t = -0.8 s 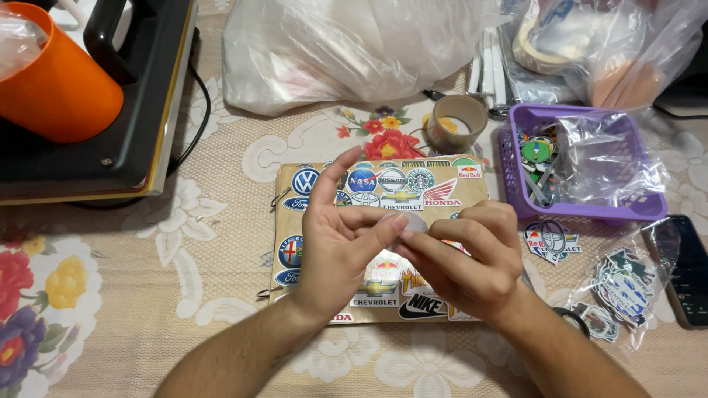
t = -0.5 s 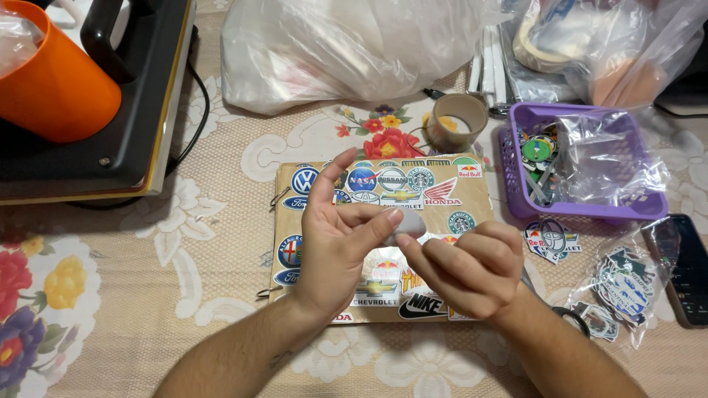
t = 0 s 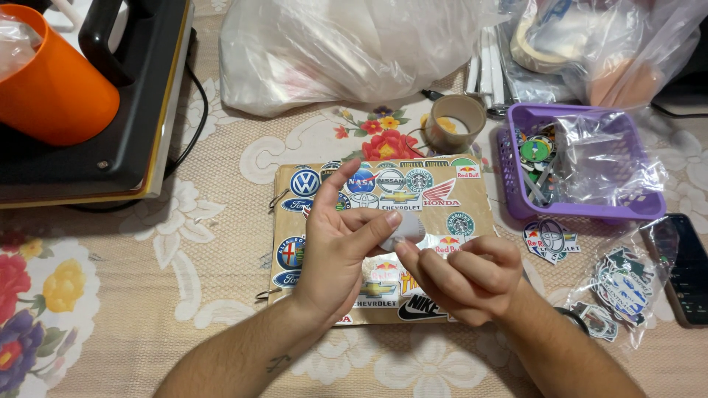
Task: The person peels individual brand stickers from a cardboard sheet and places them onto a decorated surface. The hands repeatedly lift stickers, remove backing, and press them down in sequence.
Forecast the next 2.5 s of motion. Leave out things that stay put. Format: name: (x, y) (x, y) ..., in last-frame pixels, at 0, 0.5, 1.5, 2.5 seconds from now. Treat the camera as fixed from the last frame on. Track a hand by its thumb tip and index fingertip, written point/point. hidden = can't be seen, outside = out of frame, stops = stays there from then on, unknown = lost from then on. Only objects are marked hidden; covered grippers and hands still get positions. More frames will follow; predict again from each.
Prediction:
round green logo sticker with white back: (406, 229) (408, 237) (533, 259) hidden
left hand: (396, 217)/(361, 162) (397, 217)/(365, 171) (426, 330)/(443, 289) (253, 209)/(225, 177)
right hand: (408, 249)/(399, 252) (404, 260)/(405, 271) (546, 271)/(573, 249) (499, 222)/(479, 223)

